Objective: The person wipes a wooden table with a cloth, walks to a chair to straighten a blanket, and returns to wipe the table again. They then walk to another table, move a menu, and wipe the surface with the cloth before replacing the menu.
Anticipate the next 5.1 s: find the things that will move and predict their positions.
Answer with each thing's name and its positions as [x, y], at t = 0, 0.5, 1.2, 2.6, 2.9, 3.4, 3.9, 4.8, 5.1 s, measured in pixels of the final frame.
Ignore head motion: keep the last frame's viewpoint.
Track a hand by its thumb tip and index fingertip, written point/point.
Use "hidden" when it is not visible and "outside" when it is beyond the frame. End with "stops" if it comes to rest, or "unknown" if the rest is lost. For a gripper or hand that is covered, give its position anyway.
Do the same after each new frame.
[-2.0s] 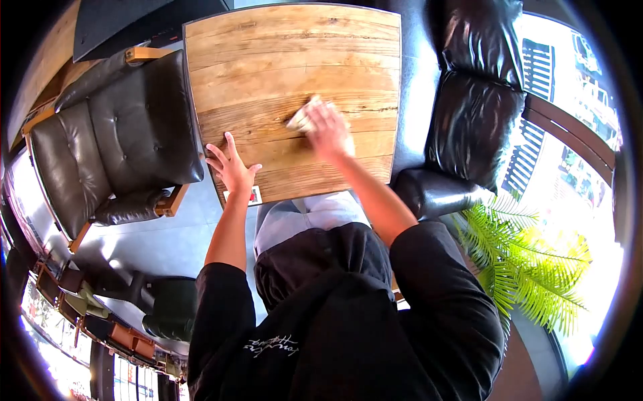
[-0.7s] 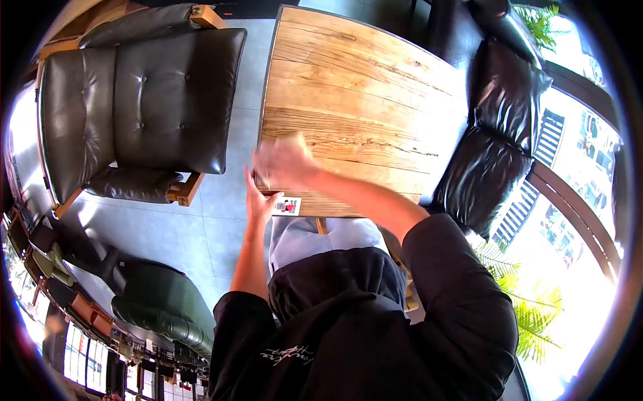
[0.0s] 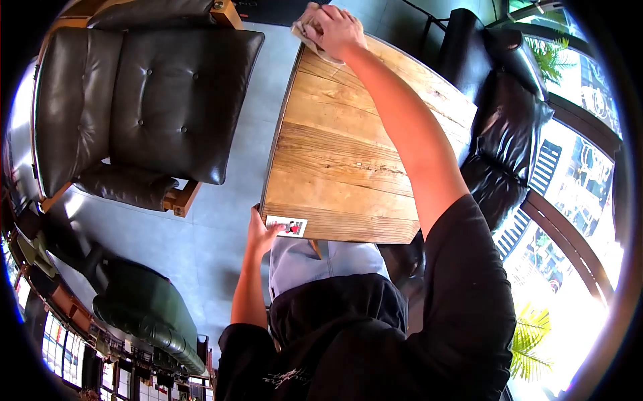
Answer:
beige cleaning cloth: [313, 38] [276, 174] [318, 230] [363, 232] [313, 230] [357, 236] [399, 237] [467, 138] [452, 194]
left hand: [284, 224]/[265, 206] [274, 222]/[259, 207] [273, 195]/[265, 185] [286, 223]/[264, 202] [291, 225]/[264, 212] [282, 219]/[250, 199] [378, 230]/[399, 196] [400, 226]/[417, 187] unknown
right hand: [309, 27]/[313, 16] [257, 192]/[265, 186] [312, 249]/[297, 243] [359, 233]/[382, 231] [313, 226]/[314, 228] [368, 234]/[365, 230] [406, 240]/[403, 232] [467, 136]/[464, 138] [444, 201]/[458, 191]

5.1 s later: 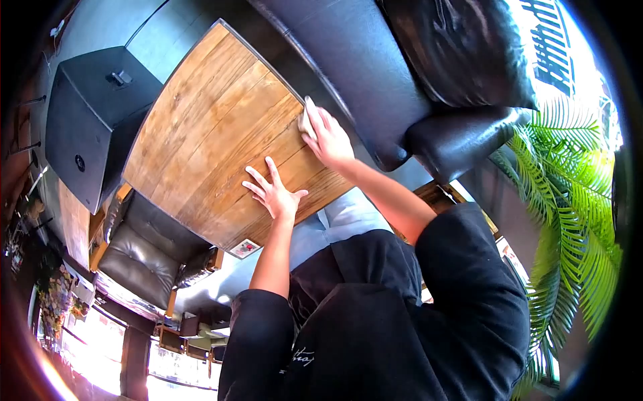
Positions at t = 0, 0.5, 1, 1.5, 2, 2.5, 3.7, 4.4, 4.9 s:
beige cleaning cloth: [307, 118] [295, 101] [254, 94] [255, 139] [214, 165] [174, 71] [353, 176] [282, 249] [278, 236]
right hand: [305, 137]/[312, 105] [283, 133]/[265, 112] [249, 130]/[229, 114] [266, 161]/[242, 156] [224, 192]/[201, 186] [175, 65]/[187, 57] [364, 172]/[360, 168] [282, 254]/[281, 251] [279, 240]/[267, 223]

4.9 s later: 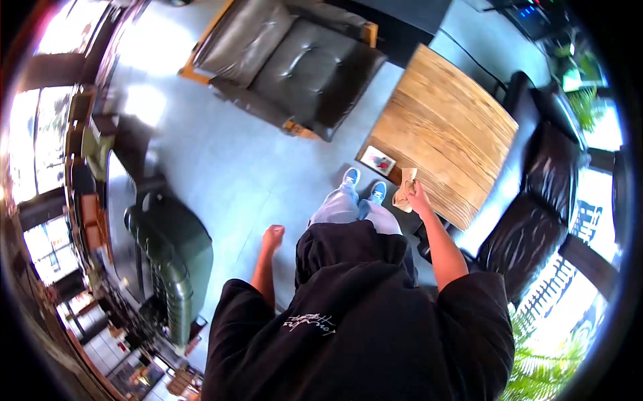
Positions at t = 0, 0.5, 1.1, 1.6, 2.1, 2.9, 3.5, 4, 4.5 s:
beige cleaning cloth: [405, 190] [355, 157] [355, 148] [406, 67] [394, 82] [462, 161] [322, 137] [257, 203] [234, 306]
left hand: [282, 228]/[280, 229] [261, 246]/[261, 242] [250, 203]/[250, 200] [292, 179]/[292, 175] [300, 156]/[301, 152] [296, 99]/[298, 97] outside outside [242, 356]/[244, 354]
right hand: [405, 192]/[414, 178] [357, 167]/[353, 153] [359, 145]/[359, 146] [410, 63]/[411, 64] [403, 80]/[398, 78] [463, 163]/[471, 163] [320, 137]/[323, 130] [261, 201]/[260, 197] [224, 307]/[232, 305]

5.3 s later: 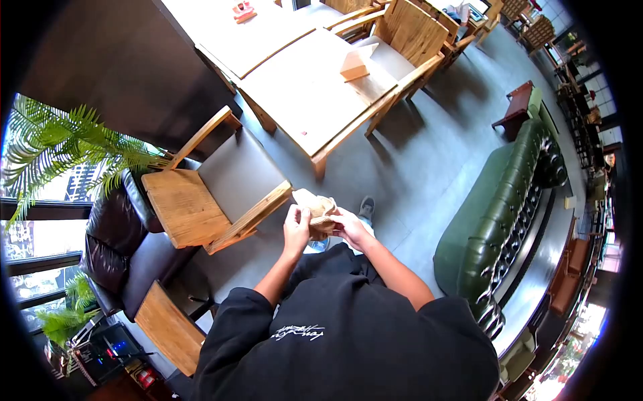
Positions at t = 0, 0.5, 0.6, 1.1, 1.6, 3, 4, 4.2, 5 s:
beige cleaning cloth: [316, 213] [367, 146] [361, 139] [329, 129] [350, 121] [312, 146] [286, 125] [259, 103] [314, 49]
left hand: [307, 210]/[309, 212] [356, 150]/[352, 151] [356, 148]/[346, 144] [321, 137]/[311, 135] [333, 121]/[327, 120] [312, 161]/[304, 150] [323, 151]/[303, 151] [325, 152]/[304, 152] [326, 147]/[305, 155]
right hand: [332, 215]/[326, 211] [382, 139]/[370, 141] [370, 134]/[362, 134] [329, 118]/[327, 123] [338, 116]/[342, 124] [321, 140]/[307, 139] [293, 120]/[279, 119] [264, 99]/[254, 98] [312, 47]/[314, 48]

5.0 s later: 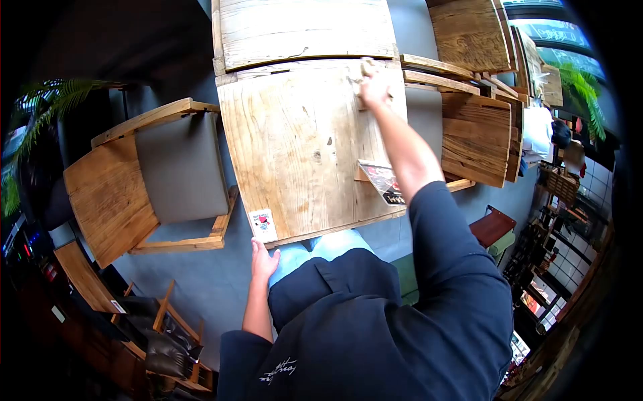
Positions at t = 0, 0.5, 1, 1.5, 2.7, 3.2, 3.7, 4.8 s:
beige cleaning cloth: [364, 85] [268, 198] [343, 219] [315, 237] [401, 125] [402, 186] [402, 148] [317, 264]
left hand: [278, 252]/[252, 238] [269, 253]/[254, 236] [268, 255]/[253, 238] [273, 254]/[251, 241] [341, 231]/[314, 219] [342, 233]/[312, 219] [339, 233]/[315, 218] [316, 274]/[322, 254]
right hand: [364, 82]/[366, 82] [270, 210]/[259, 199] [345, 229]/[343, 217] [315, 247]/[307, 242] [402, 115]/[399, 107] [407, 178]/[399, 171] [408, 140]/[398, 138] [320, 254]/[311, 253]

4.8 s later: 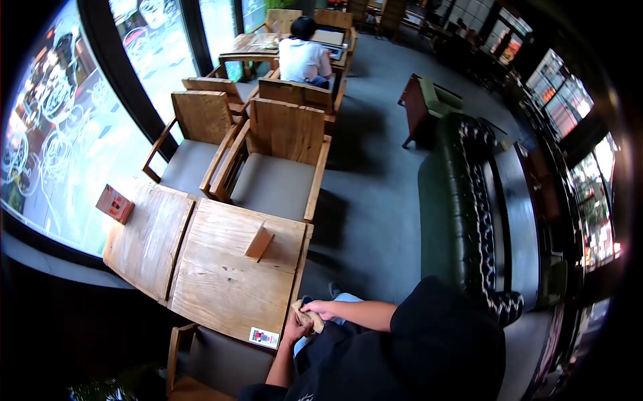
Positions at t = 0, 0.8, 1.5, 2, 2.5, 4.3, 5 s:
beige cleaning cloth: [307, 317] [442, 378] [466, 399] outside [498, 392] [530, 370] [565, 356]
left hand: [312, 322]/[303, 309] [440, 381]/[445, 372] unknown
right hand: [299, 311]/[296, 317] [442, 378]/[446, 369] outside outside [502, 388]/[499, 389] [532, 368]/[528, 371] [566, 356]/[564, 357]

